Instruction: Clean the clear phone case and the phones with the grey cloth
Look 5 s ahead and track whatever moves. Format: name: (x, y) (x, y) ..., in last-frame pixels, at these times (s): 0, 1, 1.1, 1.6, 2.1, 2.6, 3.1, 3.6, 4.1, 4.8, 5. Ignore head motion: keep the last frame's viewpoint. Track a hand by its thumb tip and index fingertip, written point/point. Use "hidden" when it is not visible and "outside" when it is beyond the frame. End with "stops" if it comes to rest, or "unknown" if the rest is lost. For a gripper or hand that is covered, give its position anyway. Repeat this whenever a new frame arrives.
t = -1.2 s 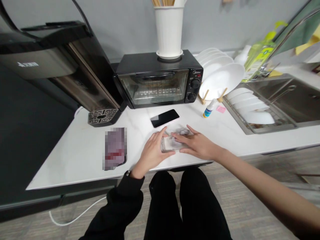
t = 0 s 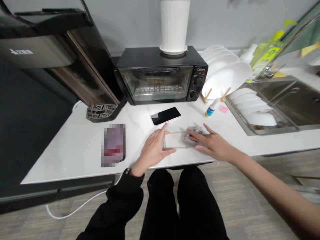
grey cloth: (193, 136) (173, 135) (182, 137) (174, 136) (173, 134) (171, 137) (170, 138) (173, 139) (174, 139) (172, 136) (190, 139)
right hand: (193, 150)/(185, 131) (174, 152)/(165, 134) (185, 151)/(177, 132) (180, 148)/(171, 131) (174, 148)/(166, 131) (172, 152)/(163, 134) (172, 155)/(163, 137) (175, 159)/(166, 138) (178, 158)/(168, 140) (174, 151)/(166, 135) (192, 155)/(183, 138)

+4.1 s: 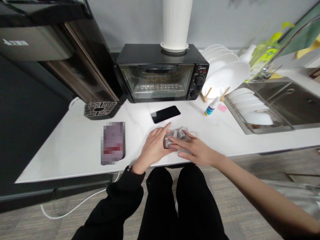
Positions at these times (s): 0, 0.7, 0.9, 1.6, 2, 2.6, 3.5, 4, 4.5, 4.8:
clear phone case: (181, 139) (179, 138) (180, 138) (180, 138) (181, 137) (180, 133) (176, 135) stops
grey cloth: (175, 137) (173, 134) (191, 136) (178, 138) (188, 135) (191, 131) (169, 142) (180, 134) (190, 132) (174, 139)
left hand: (176, 148)/(172, 123) (175, 147)/(170, 123) (176, 148)/(170, 122) (175, 147)/(170, 122) (176, 146)/(172, 128) (168, 137)/(168, 132) (165, 142)/(172, 144) (167, 140)/(173, 142) (168, 139)/(174, 140) (165, 141)/(172, 143)
right hand: (179, 156)/(170, 137) (175, 148)/(167, 133) (192, 152)/(184, 135) (178, 158)/(172, 140) (196, 133)/(188, 130) (195, 132)/(192, 130) (180, 141)/(171, 133) (184, 139)/(179, 127) (188, 137)/(183, 125) (182, 143)/(175, 129)

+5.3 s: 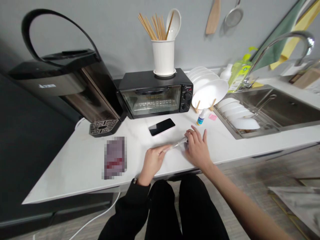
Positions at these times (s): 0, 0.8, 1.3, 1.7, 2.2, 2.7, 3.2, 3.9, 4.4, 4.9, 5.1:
grey cloth: (184, 143) (174, 148) (185, 140) (184, 140) (181, 143) (172, 150) (161, 157) (180, 143) (165, 153) (161, 158) (183, 143)
left hand: (163, 150)/(170, 150) (165, 151)/(168, 152) (165, 150)/(170, 149) (164, 150)/(170, 151) (165, 151)/(171, 150) (164, 152)/(170, 152) (163, 154)/(167, 157) (165, 151)/(170, 152) (164, 153)/(167, 157) (162, 154)/(167, 157) (167, 151)/(172, 149)
right hand: (183, 148)/(178, 138) (167, 156)/(173, 136) (172, 150)/(178, 134) (173, 151)/(179, 134) (171, 153)/(178, 136) (166, 158)/(173, 138) (160, 164)/(166, 144) (169, 153)/(177, 137) (161, 161)/(167, 141) (160, 164)/(164, 145) (178, 149)/(179, 136)

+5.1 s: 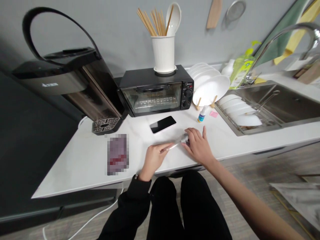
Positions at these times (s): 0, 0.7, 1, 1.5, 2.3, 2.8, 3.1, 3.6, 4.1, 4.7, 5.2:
clear phone case: (175, 143) (175, 130) (173, 133) (170, 138) (170, 136) (171, 138) (171, 137) (171, 136) stops
grey cloth: (185, 140) (185, 113) (171, 118) (174, 121) (173, 121) (175, 123) (176, 122) (175, 121) stops
left hand: (169, 148)/(173, 146) (175, 125)/(172, 118) (170, 122)/(169, 116) (167, 120)/(175, 117) (167, 121)/(175, 118) (169, 122)/(177, 120) (168, 121)/(178, 121) (165, 119)/(175, 118) (164, 119)/(173, 118) (164, 119)/(172, 118) (163, 118)/(168, 116)
right hand: (179, 146)/(181, 133) (185, 115)/(179, 110) (172, 115)/(166, 112) (171, 116)/(175, 122) (172, 117)/(173, 122) (172, 117)/(177, 123) (172, 117)/(175, 122) (172, 116)/(174, 120) (172, 116)/(172, 120) (172, 116)/(173, 121) (171, 117)/(175, 120)

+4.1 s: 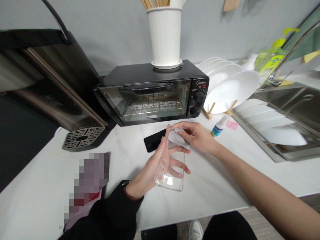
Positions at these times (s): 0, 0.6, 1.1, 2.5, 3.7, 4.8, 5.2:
left hand: (164, 136)/(177, 132) (164, 135)/(176, 131) (163, 134)/(171, 128) (164, 136)/(173, 131) (164, 135)/(177, 133) (163, 135)/(176, 132) (163, 135)/(170, 130)
right hand: (176, 130)/(176, 135) (176, 131)/(177, 136) (175, 131)/(180, 136) (175, 132)/(177, 137) (175, 130)/(183, 138) (175, 132)/(181, 139) (174, 133)/(180, 139)

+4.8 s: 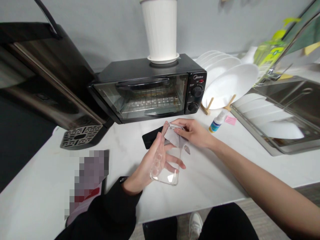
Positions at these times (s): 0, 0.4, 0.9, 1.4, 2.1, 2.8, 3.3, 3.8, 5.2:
clear phone case: (168, 156) (168, 157) (173, 149) (161, 140) (157, 134) (168, 141) (169, 138) (170, 137) (164, 133)
grey cloth: (176, 137) (179, 136) (177, 131) (173, 144) (180, 118) (179, 126) (179, 130) (180, 132) (173, 133)
left hand: (160, 131)/(174, 128) (160, 131)/(167, 126) (187, 158)/(159, 117) (178, 147)/(153, 117) (149, 130)/(158, 118) (163, 143)/(173, 127) (166, 143)/(172, 126) (165, 141)/(172, 125) (167, 138)/(148, 118)
right hand: (173, 128)/(179, 135) (171, 129)/(177, 135) (172, 127)/(180, 134) (167, 136)/(177, 141) (190, 110)/(188, 123) (181, 119)/(171, 114) (175, 123)/(170, 125) (181, 116)/(177, 127) (172, 130)/(165, 126)

